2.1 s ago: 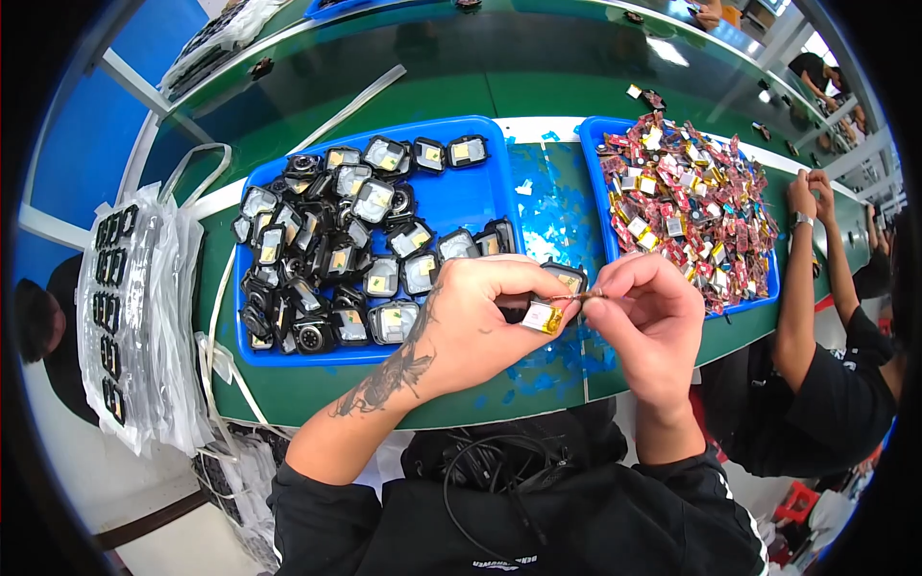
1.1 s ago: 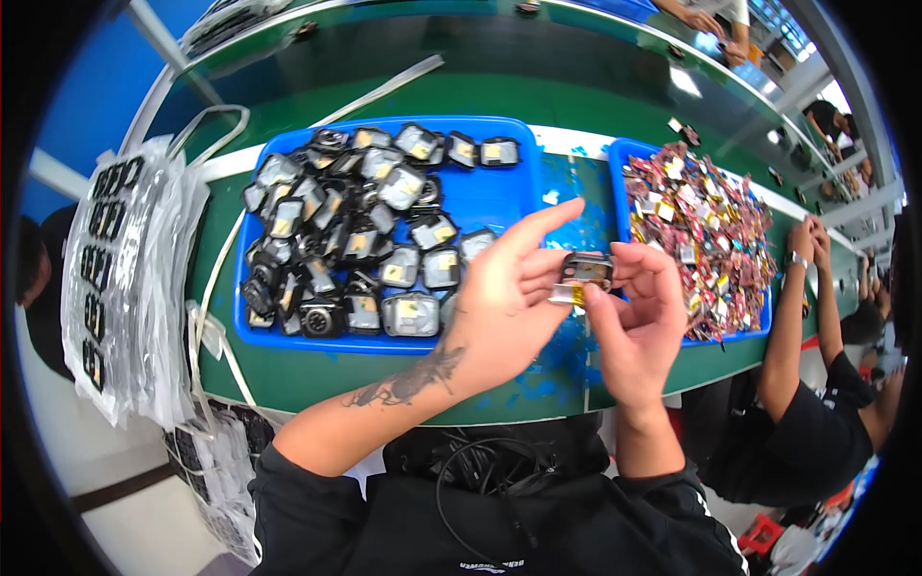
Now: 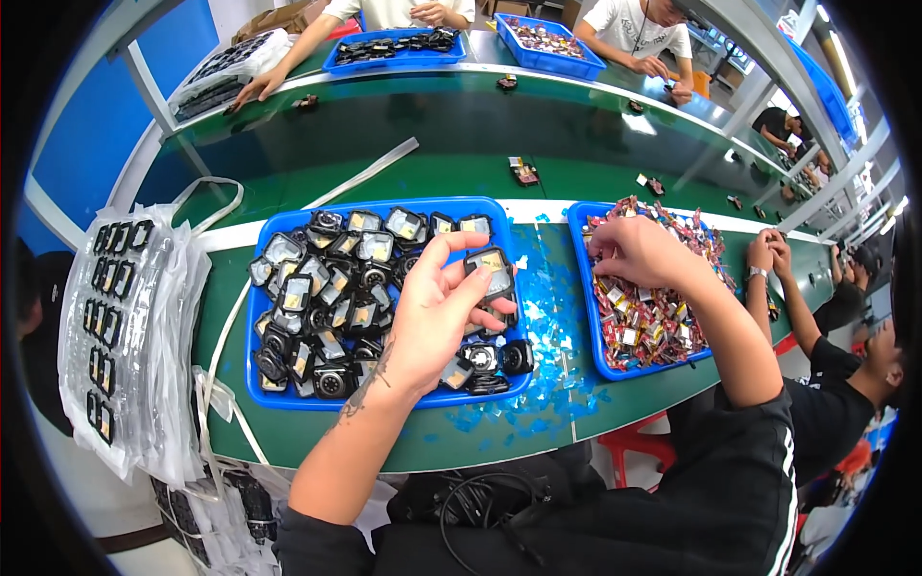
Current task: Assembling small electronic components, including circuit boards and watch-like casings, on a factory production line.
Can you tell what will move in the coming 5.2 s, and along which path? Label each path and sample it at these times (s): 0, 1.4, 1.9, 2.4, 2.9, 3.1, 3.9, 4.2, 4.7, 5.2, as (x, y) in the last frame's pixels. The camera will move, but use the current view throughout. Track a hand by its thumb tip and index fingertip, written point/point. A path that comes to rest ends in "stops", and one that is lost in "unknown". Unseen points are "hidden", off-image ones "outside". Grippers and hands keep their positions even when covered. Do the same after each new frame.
black watch casing: (488, 272) (513, 305) (521, 296) (529, 317) (532, 319) (524, 315) (546, 296) (550, 296) (557, 296) (567, 307)
red circuit board with battery: hidden (646, 255) (630, 317) (559, 335) (563, 331) (557, 320) (554, 338) (556, 332) (561, 338) (574, 340)
left hand: (490, 266)/(489, 246) (521, 306)/(535, 288) (547, 327)/(553, 297) (553, 339)/(551, 327) (557, 340)/(560, 329) (551, 332)/(554, 327) (535, 315)/(543, 259) (541, 321)/(547, 279) (546, 325)/(553, 278) (543, 330)/(557, 284)
right hand: (600, 271)/(603, 253) (658, 272)/(655, 260) (638, 291)/(647, 279) (565, 323)/(576, 316) (574, 317)/(576, 310) (570, 331)/(574, 328) (571, 323)/(572, 306) (557, 315)/(557, 299) (562, 315)/(563, 305) (568, 316)/(585, 310)

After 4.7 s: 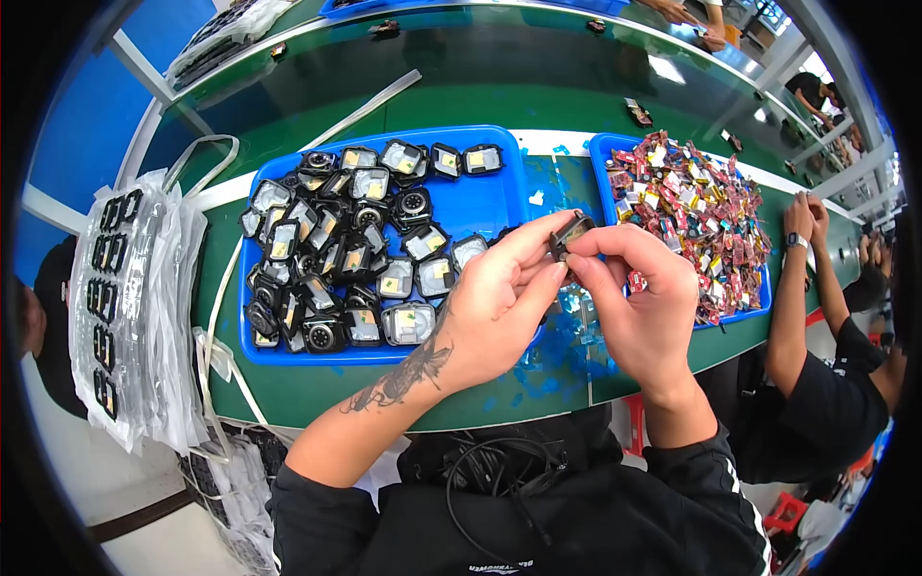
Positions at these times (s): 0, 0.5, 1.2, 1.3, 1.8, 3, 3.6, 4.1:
black watch casing: (572, 235) (584, 249) (578, 269) (575, 270) (579, 267) (545, 96) stops
red circuit board with battery: (572, 288) (588, 292) (601, 313) (587, 290) (579, 278) (534, 92) stops
left hand: (561, 271)/(570, 215) (557, 276)/(575, 222) (573, 302)/(587, 284) (577, 307)/(585, 296) (568, 298)/(588, 248) (443, 185)/(438, 179) (520, 240)/(511, 223) (530, 237)/(528, 208)
right hand: (580, 259)/(582, 248) (588, 261)/(607, 254) (616, 296)/(618, 288) (611, 302)/(617, 287) (588, 287)/(613, 258) (570, 94)/(578, 91) (661, 228)/(667, 215) (680, 241)/(661, 219)

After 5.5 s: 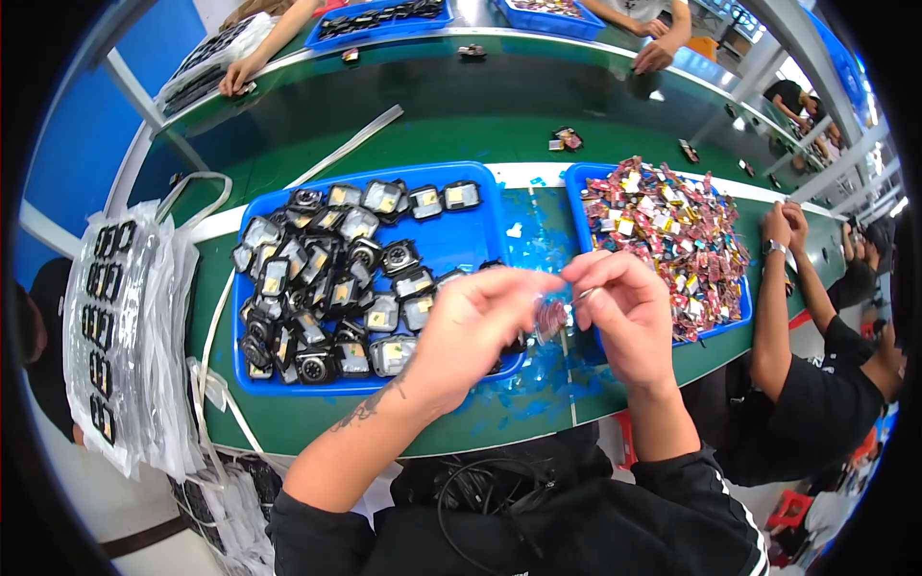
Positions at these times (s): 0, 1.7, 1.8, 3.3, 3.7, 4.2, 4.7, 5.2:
black watch casing: (507, 324) (548, 275) (549, 274) (559, 291) (550, 306) (559, 299) (525, 133) (571, 145)
red circuit board with battery: (555, 314) (551, 320) (551, 320) (566, 335) (579, 325) (579, 304) (522, 139) (565, 135)
left hand: (535, 285)/(554, 290) (540, 302)/(546, 256) (540, 303)/(546, 256) (541, 330)/(569, 302) (546, 340)/(556, 318) (553, 326)/(564, 271) (412, 266)/(405, 235) (424, 259)/(416, 245)
right hand: (586, 297)/(581, 281) (563, 296)/(563, 278) (563, 298)/(564, 281) (582, 331)/(587, 313) (578, 336)/(587, 319) (566, 316)/(592, 275) (529, 149)/(539, 112) (579, 127)/(582, 123)

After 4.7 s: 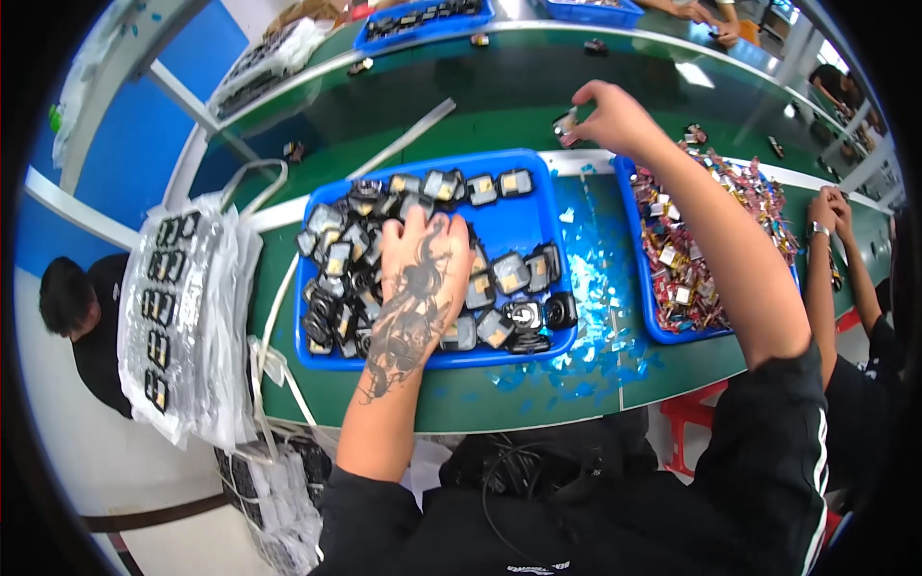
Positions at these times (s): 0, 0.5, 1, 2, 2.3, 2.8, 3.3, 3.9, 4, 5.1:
black watch casing: (568, 127) (614, 136) stops
red circuit board with battery: (565, 132) (607, 127) stops
black watch casing: hidden hidden (520, 232) (515, 236) (530, 248) (536, 247) (497, 283) (520, 280) (523, 279) (556, 242)
red circuit board with battery: hidden hidden hidden hidden hidden (685, 255) (700, 224) hidden hidden (602, 305)
left hand: (464, 255)/(457, 227) (475, 248)/(467, 235) (547, 257)/(508, 217) (531, 239)/(511, 188) (542, 243)/(537, 232) (541, 241)/(535, 216) (506, 280)/(513, 252) (552, 308)/(547, 297) (546, 305)/(545, 294) (553, 268)/(546, 207)
right hand: (572, 142)/(579, 106) (617, 118)/(620, 114) (673, 189)/(671, 187) (717, 205)/(716, 198) (699, 233)/(707, 224) (694, 256)/(701, 244) (699, 238)/(700, 218) (563, 290)/(560, 283) (567, 286)/(569, 277) (590, 264)/(596, 250)

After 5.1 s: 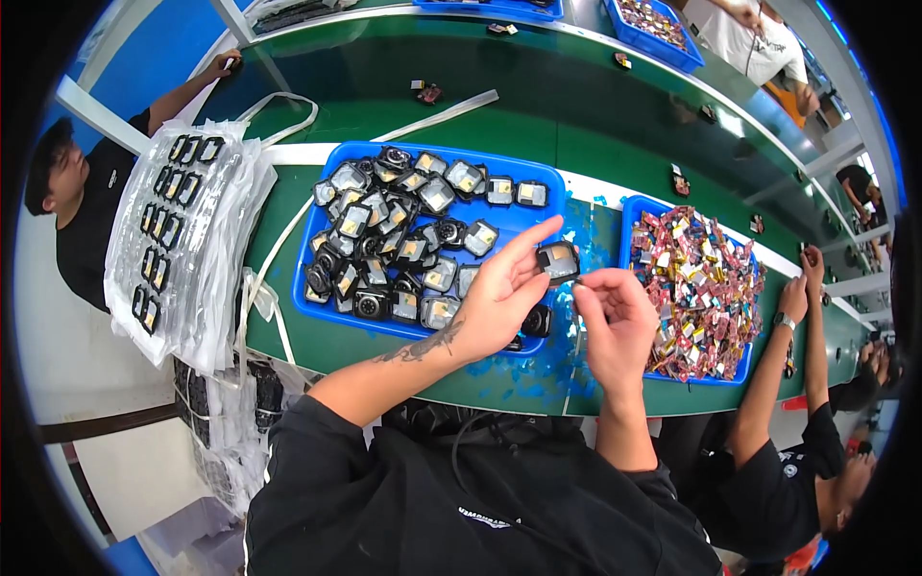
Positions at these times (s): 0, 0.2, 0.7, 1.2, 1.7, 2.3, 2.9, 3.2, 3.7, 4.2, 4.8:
black watch casing: (558, 261) (564, 260) (567, 264) (572, 268) (569, 260) (568, 270) (573, 278) (571, 288) (580, 287) (572, 280) (586, 207)
red circuit board with battery: (579, 325) (569, 300) (561, 302) (568, 309) (580, 294) (563, 310) (583, 309) (590, 310) (579, 290) (567, 286) (575, 211)
left hand: (548, 282)/(558, 227) (550, 288)/(566, 241) (558, 295)/(570, 250) (560, 297)/(570, 253) (556, 297)/(578, 275) (559, 286)/(567, 284) (555, 313)/(570, 292) (559, 321)/(563, 310) (561, 319)/(579, 284) (560, 307)/(571, 262) (500, 245)/(500, 210)
right hand: (580, 289)/(589, 279) (571, 282)/(581, 273) (564, 279)/(571, 274) (566, 279)/(588, 282) (589, 297)/(593, 285) (555, 330)/(571, 298) (586, 307)/(581, 299) (592, 316)/(594, 315) (575, 312)/(600, 290) (574, 305)/(596, 271) (595, 220)/(604, 190)

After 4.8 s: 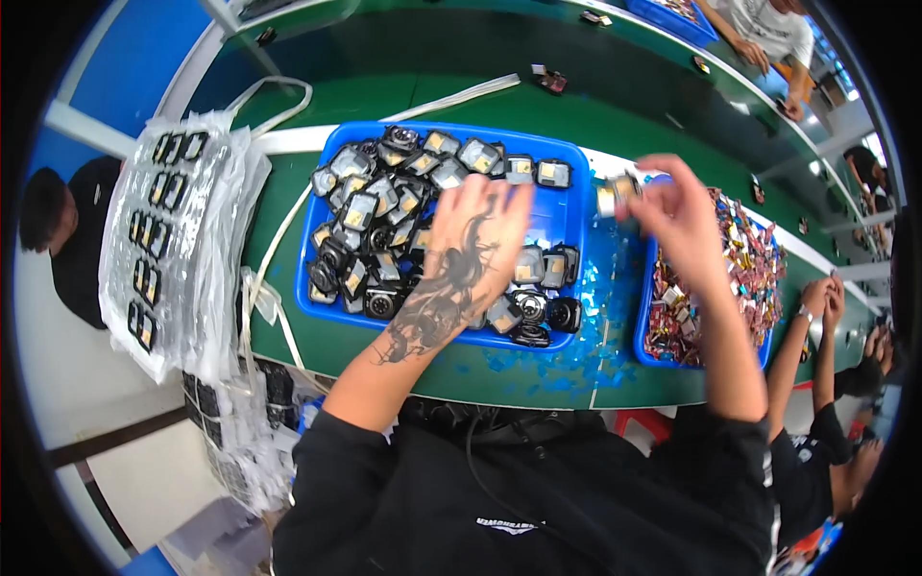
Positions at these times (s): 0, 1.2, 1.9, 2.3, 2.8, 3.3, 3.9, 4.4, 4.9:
black watch casing: (624, 194) (675, 140) stops
red circuit board with battery: (612, 199) (669, 131) stops
black watch casing: hidden (551, 232) (552, 239) (554, 242) (570, 261) (567, 261) (578, 279) (585, 270) (592, 265)
red circuit board with battery: hidden hidden (723, 273) (719, 286) (583, 283) (590, 307) (609, 290) (604, 319) (601, 317)
left hand: (523, 232)/(522, 194) (557, 249)/(564, 210) (561, 258)/(571, 257) (569, 274)/(581, 261) (588, 303)/(593, 276) (590, 297)/(590, 286) (592, 292)/(606, 275) (576, 281)/(589, 226) (582, 283)/(596, 240)
right hand: (624, 204)/(633, 172) (680, 206)/(684, 203) (722, 283)/(732, 273) (726, 277)/(728, 269) (615, 280)/(614, 275) (608, 278)/(613, 271) (621, 286)/(624, 274) (611, 296)/(605, 275) (605, 293)/(605, 275)

